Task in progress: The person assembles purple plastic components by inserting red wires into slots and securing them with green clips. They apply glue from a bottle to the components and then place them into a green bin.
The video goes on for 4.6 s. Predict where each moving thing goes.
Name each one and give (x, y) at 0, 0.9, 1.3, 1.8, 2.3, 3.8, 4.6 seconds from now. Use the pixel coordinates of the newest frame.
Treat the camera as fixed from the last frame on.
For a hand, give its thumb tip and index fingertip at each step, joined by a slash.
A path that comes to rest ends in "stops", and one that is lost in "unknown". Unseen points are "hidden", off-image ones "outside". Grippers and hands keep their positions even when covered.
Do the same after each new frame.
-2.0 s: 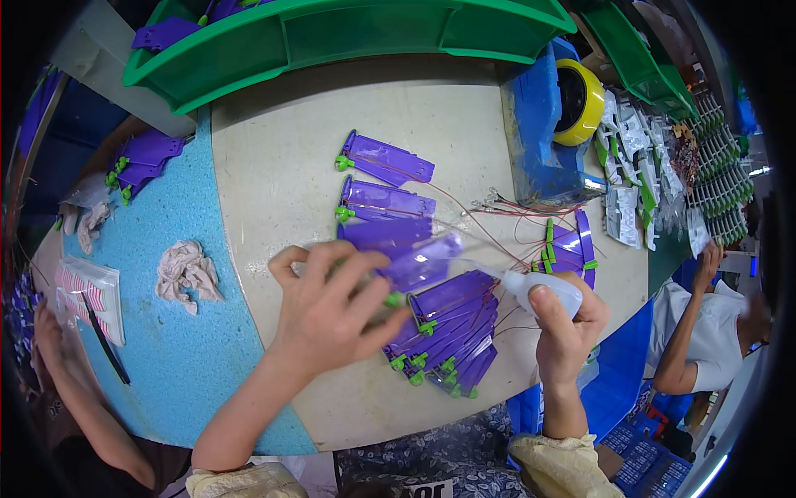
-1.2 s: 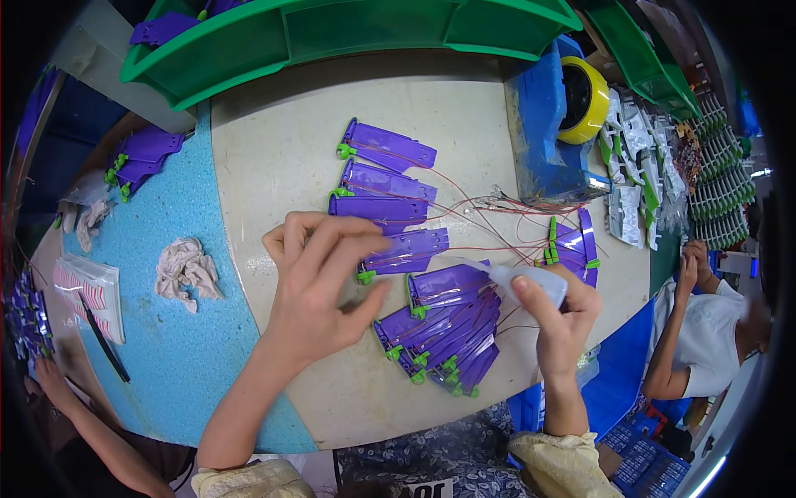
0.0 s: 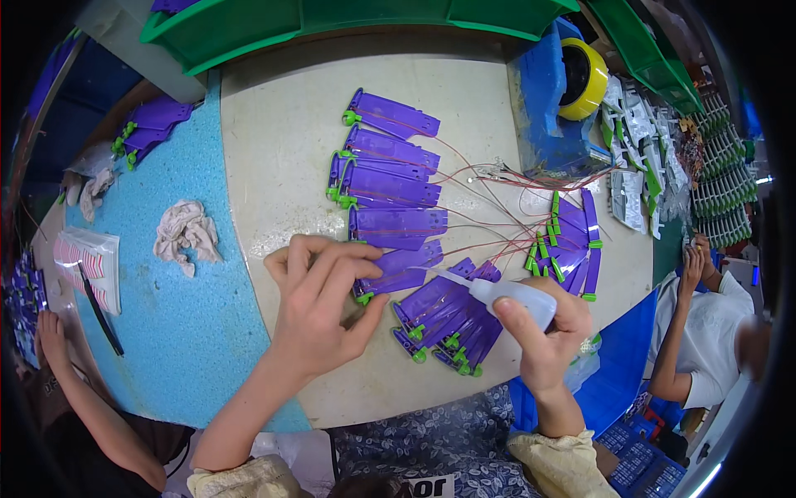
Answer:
translucent glue bottle: (517, 301) (495, 293) (534, 304) (519, 301) (533, 314) (526, 343) (519, 367)
purple component with red wire: (398, 270) (382, 235) (382, 235) (382, 235) (382, 235) hidden hidden
purple component with red wire: hidden (406, 275) (400, 233) stops
purple component with red wire: hidden hidden (433, 307) (411, 277) (422, 280) (410, 254) (410, 254)
purple component with red wire: hidden hidden hidden hidden hidden (478, 344) (443, 346)
left hand: (375, 295)/(371, 276) (380, 300)/(369, 293) (394, 325)/(384, 312) (388, 303)/(380, 290) (402, 308)/(388, 297) (415, 340)/(402, 338) (419, 365)/(412, 360)
right hand: (494, 304)/(501, 292) (475, 296)/(489, 289) (513, 302)/(516, 295) (490, 301)/(498, 297) (514, 311)/(517, 306) (507, 339)/(517, 329) (501, 368)/(512, 358)

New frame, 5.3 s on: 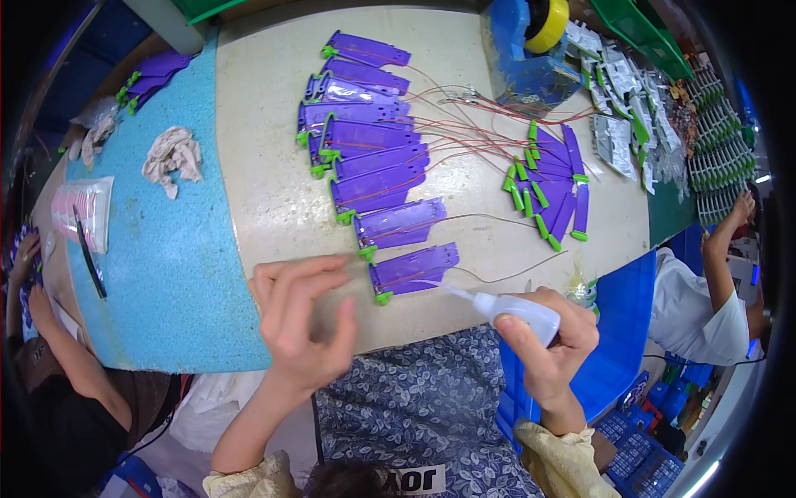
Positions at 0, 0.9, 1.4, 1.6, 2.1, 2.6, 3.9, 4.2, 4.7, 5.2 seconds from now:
translucent glue bottle: (520, 316) (439, 265) (407, 220) (415, 202) (410, 168) (382, 135) (323, 104) (375, 91) (362, 80) (330, 63)
left hand: (343, 296)/(340, 277) (308, 283)/(302, 260) (306, 264)/(296, 236) (301, 260)/(296, 230) (305, 252)/(297, 224) (304, 226)/(304, 189) (300, 216)/(300, 182) (276, 151)/(288, 114) (276, 143)/(293, 121) (277, 145)/(302, 131)
right hand: (491, 319)/(504, 304) (427, 274)/(449, 253) (406, 242)/(429, 217) (413, 228)/(436, 205) (412, 207)/(434, 181) (390, 181)/(418, 153) (354, 153)/(376, 120) (400, 136)/(411, 119) (376, 139)/(401, 117) (355, 124)/(380, 92)

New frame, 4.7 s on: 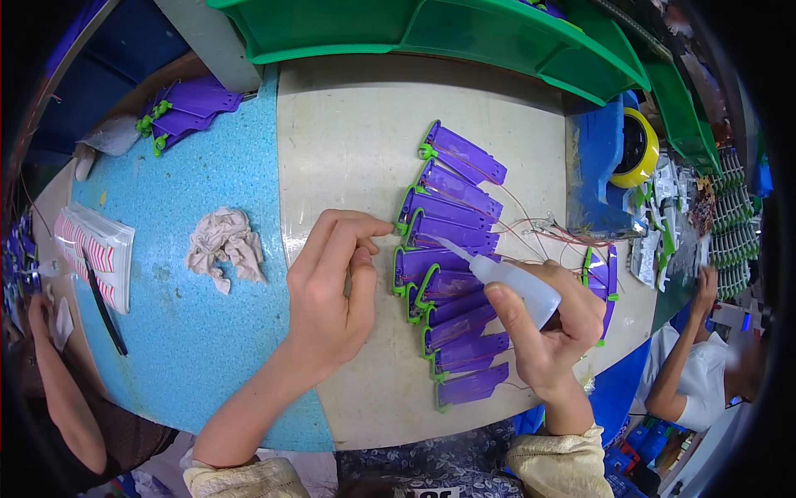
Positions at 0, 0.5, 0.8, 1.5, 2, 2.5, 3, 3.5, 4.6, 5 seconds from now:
translucent glue bottle: (517, 288) (499, 270) (521, 248) (527, 173) (557, 176) (542, 122) stops
purple component with red wire: (465, 154) (465, 154) (465, 154) (465, 154) (457, 149) (288, 348) (497, 387) (507, 397) (508, 399) (501, 394)
purple cover with green tip: hidden hidden hidden hidden hidden hidden (627, 383) (506, 394) (509, 399) (502, 394)
left hand: (355, 251)/(379, 231) (357, 255)/(387, 245) (356, 256)/(387, 246) (375, 165)/(400, 98) (410, 169)/(440, 103) (280, 404)/(237, 323) (468, 424)/(467, 373) (491, 411)/(487, 370) (496, 413)/(501, 369) (482, 412)/(473, 367)
right hand: (479, 292)/(506, 273) (464, 276)/(497, 249) (485, 253)/(514, 230) (494, 176)/(510, 181) (544, 178)/(534, 178) (584, 246)/(593, 239) (642, 379)/(655, 346) (533, 392)/(544, 374) (507, 403)/(516, 388) (527, 382)/(537, 365)

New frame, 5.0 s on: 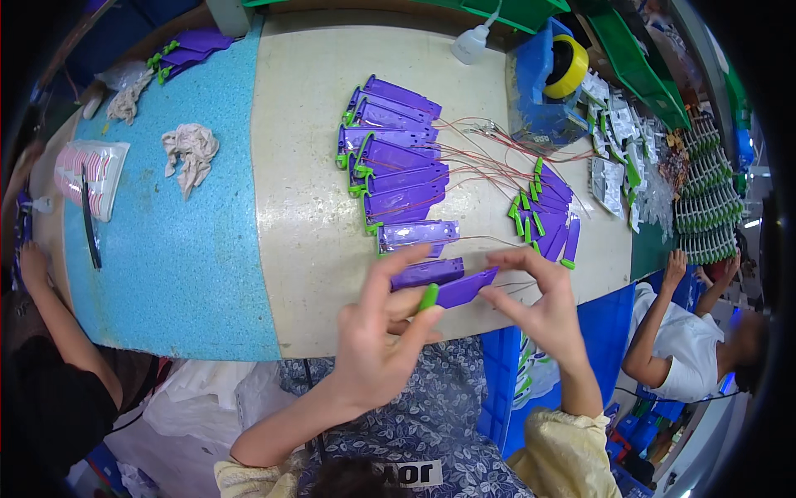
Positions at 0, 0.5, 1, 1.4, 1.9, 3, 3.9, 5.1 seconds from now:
purple component with red wire: (458, 293) (444, 307) (448, 331) (418, 360) (388, 338) (410, 313) (396, 315) (424, 262)
purple component with red wire: (417, 237) (417, 237) (417, 237) (417, 237) (417, 237) (417, 237) (417, 237) (446, 276)
purple component with red wire: (425, 273) (425, 273) (425, 273) (425, 273) (415, 298) (426, 324) hidden hidden
purple cover with green tip: (458, 291) (441, 307) (442, 331) hidden hidden hidden hidden hidden
purple cover with green tip: (570, 243) (570, 243) (574, 236) (495, 278) (414, 296) (423, 324) hidden hidden
purple cover with green tip: hidden (556, 245) (556, 245) (556, 245) (556, 245) (556, 245) (555, 260) (442, 275)
left hand: (435, 304)/(420, 249) (453, 305)/(452, 306) (460, 335)/(454, 332) (400, 375)/(406, 355) (363, 354)/(361, 348) (439, 330)/(432, 323) (386, 331)/(380, 313) (437, 285)/(423, 254)
right hand: (488, 286)/(496, 265) (517, 308)/(521, 302) (571, 246)/(582, 236) (498, 280)/(502, 261) (430, 284)/(438, 259) (476, 332)/(483, 290) (560, 263)/(564, 249) (430, 288)/(462, 257)

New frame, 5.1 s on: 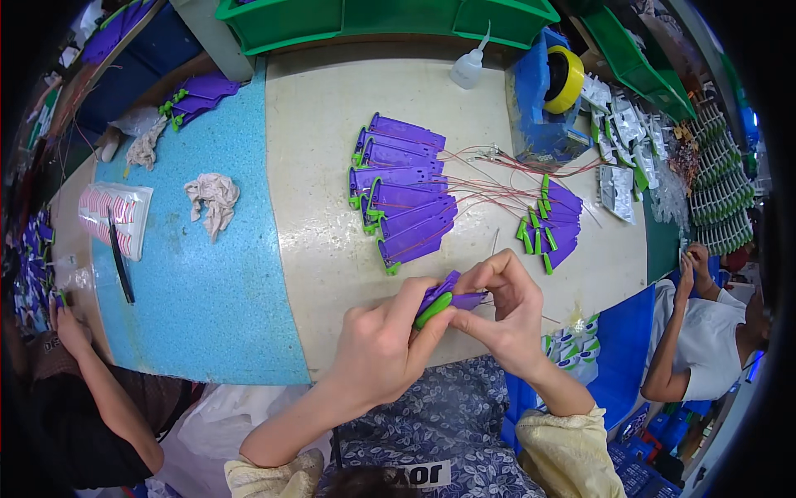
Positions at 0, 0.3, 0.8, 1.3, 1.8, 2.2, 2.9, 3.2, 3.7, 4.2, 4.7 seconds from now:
purple component with red wire: (435, 294) (435, 308) (427, 315) (421, 322) (415, 329) (441, 319) (405, 345) (403, 343) (417, 316) (419, 321) (422, 326)
purple component with red wire: (418, 239) (418, 239) (418, 239) (424, 239) (426, 271) (439, 280) (431, 290) (422, 297) (454, 312) (451, 318) (428, 341)
purple component with red wire: (458, 303) (456, 309) (427, 331) hidden hidden hidden hidden hidden hidden hidden hidden
purple cover with green tip: (453, 304) (456, 310) (433, 331) hidden hidden hidden hidden hidden hidden hidden hidden
purple cover with green tip: (561, 249) (561, 249) (561, 249) (561, 249) (563, 244) (561, 243) (428, 287) (420, 295) (448, 315) (450, 321) (430, 342)
purple component with red wire: hidden hidden hidden hidden (428, 250) (443, 260) (435, 271) stops
left hand: (449, 312)/(435, 285) (452, 328)/(441, 287) (449, 311)/(450, 315) (405, 265)/(399, 252) (410, 342)/(407, 322) (422, 331)/(427, 313) (382, 360)/(382, 345) (387, 355)/(385, 342) (444, 325)/(429, 293) (446, 336)/(442, 297) (439, 315)/(446, 316)
right hand: (444, 315)/(472, 284) (474, 306)/(483, 290) (529, 287)/(531, 281) (565, 250)/(565, 223) (565, 240)/(563, 218) (578, 239)/(577, 225) (448, 307)/(437, 294) (426, 307)/(419, 279) (440, 320)/(468, 291) (472, 314)/(480, 294) (530, 279)/(537, 276)

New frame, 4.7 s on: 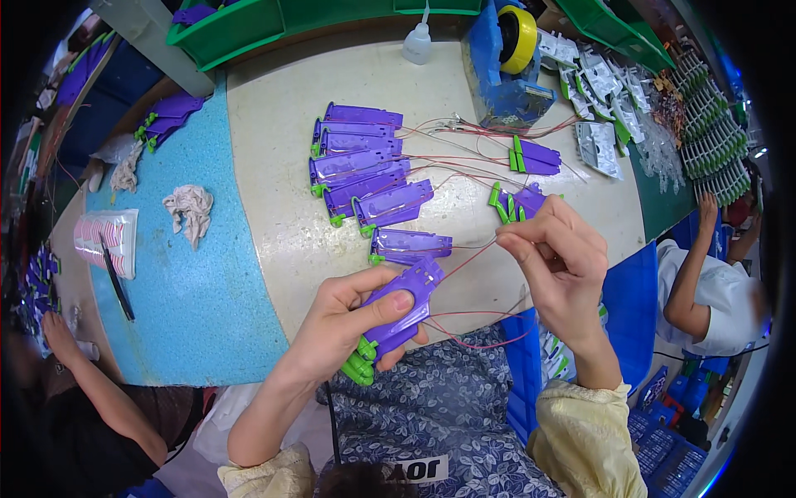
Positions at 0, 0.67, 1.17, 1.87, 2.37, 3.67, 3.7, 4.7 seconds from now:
purple component with red wire: (396, 305) (390, 312) (361, 328) (376, 315) (394, 345) (393, 305) (393, 303) hidden
purple cover with green tip: (573, 215) (586, 208) (430, 274) (434, 278) (233, 103) (226, 110) stops
purple cover with green tip: hidden hidden (533, 211) (533, 211) hidden (399, 255) (398, 254) (428, 285)
purple component with red wire: (410, 247) (410, 247) (410, 247) (410, 247) (410, 247) (406, 260) (406, 259) (433, 287)
left hand: (409, 291)/(422, 293) (399, 319)/(395, 300) (376, 331)/(372, 306) (400, 318)/(402, 303) (412, 351)/(413, 338) (383, 321)/(368, 311) (384, 321)/(369, 311) (433, 302)/(435, 262)
right hand: (505, 244)/(511, 240) (568, 221)/(568, 205) (427, 275)/(418, 268) (426, 285)/(419, 281) (254, 92)/(257, 81) (411, 252)/(408, 236) (410, 252)/(408, 233) (459, 277)/(463, 261)

